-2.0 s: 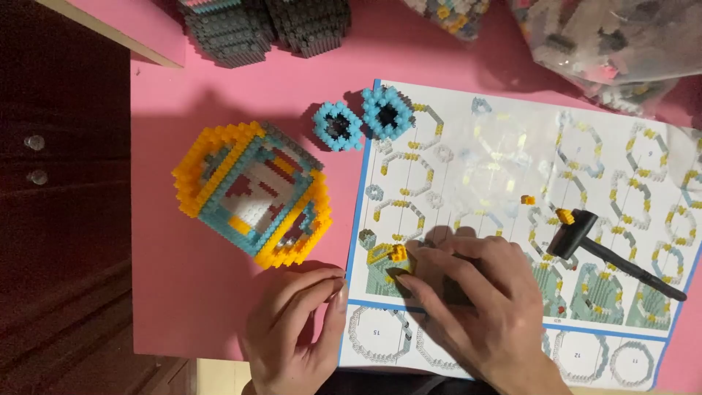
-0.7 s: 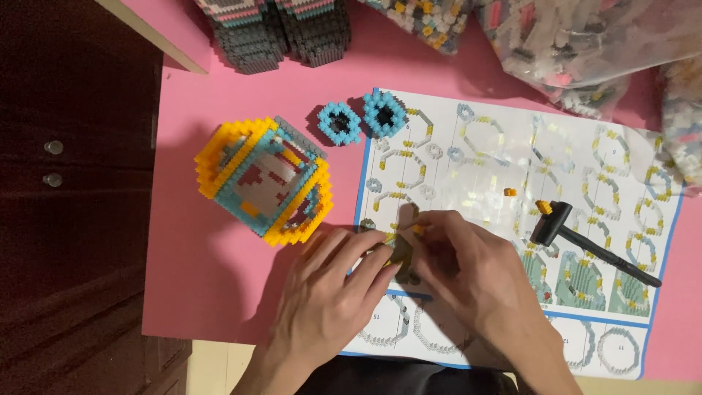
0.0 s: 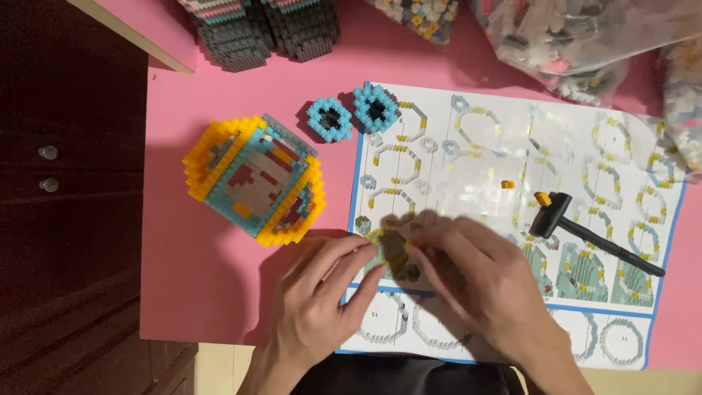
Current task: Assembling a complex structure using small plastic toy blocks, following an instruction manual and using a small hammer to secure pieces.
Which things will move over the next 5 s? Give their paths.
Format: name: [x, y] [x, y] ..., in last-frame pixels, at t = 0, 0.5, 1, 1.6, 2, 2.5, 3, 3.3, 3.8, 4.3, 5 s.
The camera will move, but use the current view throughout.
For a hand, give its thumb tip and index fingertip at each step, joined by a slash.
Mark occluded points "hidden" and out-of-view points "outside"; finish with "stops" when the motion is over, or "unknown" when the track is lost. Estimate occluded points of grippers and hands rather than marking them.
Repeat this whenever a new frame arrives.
yellow block cluster: [402, 245] [394, 268] [397, 262] [415, 269] [419, 260] [419, 235] [422, 234] [424, 238] [420, 240] [423, 248] hidden
left hand: [379, 268]/[370, 248] [393, 280]/[382, 252] [389, 267]/[382, 246] [399, 274]/[415, 270] [404, 262]/[425, 262] [413, 238]/[422, 233] [419, 241]/[429, 233] [424, 247]/[429, 234] [418, 250]/[427, 239] [426, 258]/[431, 245] [329, 274]/[332, 263]
right hand: [418, 257]/[420, 239] [407, 279]/[406, 263] [410, 281]/[409, 263] [411, 286]/[433, 272] [421, 296]/[442, 273] outside outside outside outside outside outside

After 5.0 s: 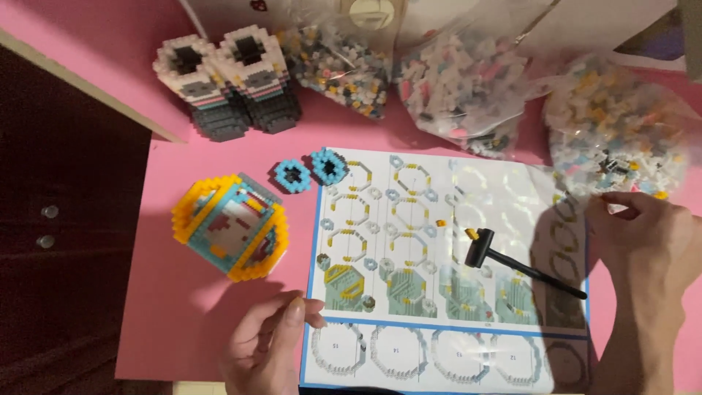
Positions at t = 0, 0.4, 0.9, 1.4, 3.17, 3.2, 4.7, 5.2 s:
yellow block cluster: hidden hidden hidden [329, 292] [337, 296] [336, 296] [352, 299] [352, 300]
small yellow block: hidden hidden hidden hidden [387, 308] [387, 307] [364, 297] [363, 297]
left hand: [295, 306]/[300, 297] [306, 308]/[308, 295] [322, 305]/[323, 290] [328, 301]/[328, 287] [325, 303]/[342, 296] [327, 303]/[343, 295] [341, 294]/[359, 304] [340, 295]/[358, 300]
right hand: [597, 201]/[610, 200] [594, 206]/[602, 201] [588, 207]/[601, 195] [597, 206]/[604, 198] [400, 314]/[391, 299] [398, 313]/[389, 300] [378, 289]/[369, 291] [379, 291]/[372, 292]

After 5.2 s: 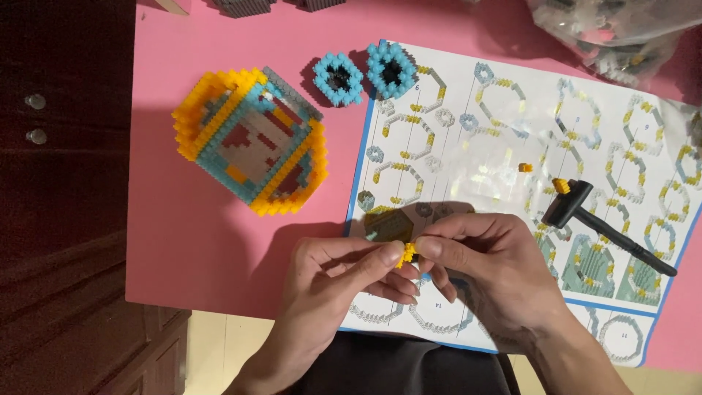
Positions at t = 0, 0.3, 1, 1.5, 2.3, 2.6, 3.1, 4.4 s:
yellow block cluster: [404, 257] [404, 256] [403, 247] [404, 248] [412, 258] [394, 236] [388, 231] [388, 231]
small yellow block: [411, 249] [410, 250] [408, 243] [408, 243] [419, 250] [399, 230] hidden hidden
yellow block piece: [560, 185] [560, 185] [560, 185] [560, 185] [560, 185] [560, 185] [560, 185] [459, 290]
left hand: [390, 249]/[408, 255] [389, 247]/[409, 256] [389, 241]/[408, 247] [388, 244]/[410, 249] [397, 267]/[401, 254] [384, 253]/[380, 236] [417, 285]/[404, 220] [450, 316]/[448, 282]
right hand: [433, 245]/[422, 244] [432, 244]/[420, 244] [432, 243]/[420, 236] [430, 246]/[421, 239] [430, 262]/[425, 249] [406, 244]/[411, 220] [492, 213]/[494, 211] [467, 309]/[486, 262]

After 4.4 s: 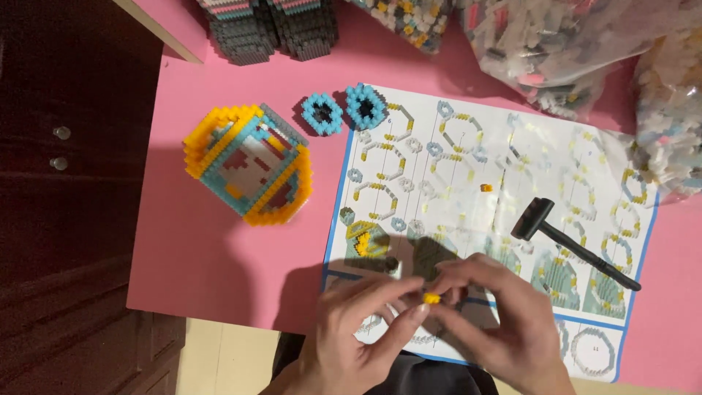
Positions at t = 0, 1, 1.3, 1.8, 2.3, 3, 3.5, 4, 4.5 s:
yellow block piece: [431, 297] [428, 278] [421, 270] [369, 258] [347, 246] [363, 255] [398, 276] [413, 285] [414, 291]
tiny yellow block: [486, 188] [486, 188] [486, 188] [486, 188] [468, 215] [442, 254] [431, 271] [430, 274] [429, 278]
left hand: [417, 316]/[416, 286] [425, 302]/[420, 273] [412, 281]/[424, 266] [347, 266]/[372, 264] [324, 259]/[338, 246] [343, 256]/[368, 251] [383, 264]/[404, 264] [404, 275]/[418, 286] [403, 275]/[423, 292]
right hand: [433, 311]/[447, 265] [427, 289]/[446, 267] [419, 273]/[443, 261] [483, 204]/[491, 181] [493, 195]/[493, 184] [446, 267]/[446, 253] [439, 283]/[435, 264] [424, 286]/[433, 267] [427, 286]/[440, 262]

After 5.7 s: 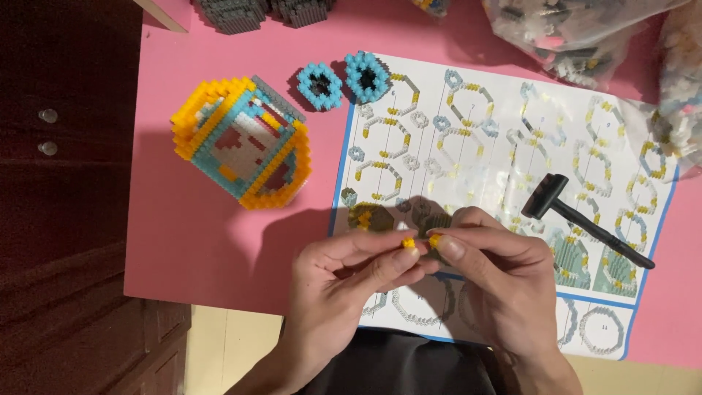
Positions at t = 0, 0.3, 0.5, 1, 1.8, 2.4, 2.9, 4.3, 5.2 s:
yellow block piece: [409, 244] [409, 242] [408, 247] [412, 245] [410, 245] [408, 248] [408, 250] [422, 270] [403, 247]
tiny yellow block: [434, 240] [418, 241] [417, 243] [420, 243] [417, 242] [414, 245] [415, 247] hidden hidden
left hand: [401, 256]/[414, 236] [397, 250]/[417, 237] [394, 250]/[415, 239] [395, 248]/[418, 240] [396, 249]/[415, 240] [391, 252]/[410, 237] [394, 253]/[414, 239] [419, 287]/[413, 227] [368, 246]/[357, 207]
right hand: [449, 248]/[439, 234] [437, 249]/[425, 237] [437, 249]/[424, 240] [437, 249]/[424, 240] [435, 247]/[421, 240] [429, 249]/[417, 245] [431, 251]/[419, 244] [438, 266]/[426, 258] [399, 266]/[406, 236]

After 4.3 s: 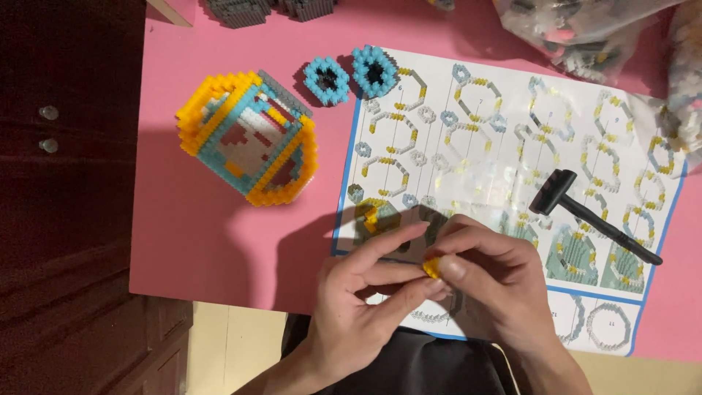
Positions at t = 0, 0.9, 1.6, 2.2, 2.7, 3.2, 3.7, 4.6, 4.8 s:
yellow block piece: [432, 268] [414, 244] [407, 224] [402, 227] [400, 223] [437, 243] [450, 241] [410, 232] [409, 235]
left hand: [431, 284]/[424, 225] [378, 244]/[367, 204] [371, 222]/[354, 192] [373, 223]/[357, 195] [373, 225]/[357, 196] [420, 248]/[421, 222] [440, 233]/[449, 229] [401, 219]/[410, 226] [396, 233]/[407, 227]
right hand: [449, 263]/[436, 256] [409, 263]/[417, 234] [404, 248]/[408, 207] [405, 243]/[417, 219] [404, 239]/[415, 215] [439, 258]/[463, 233] [622, 221]/[648, 197] outside outside

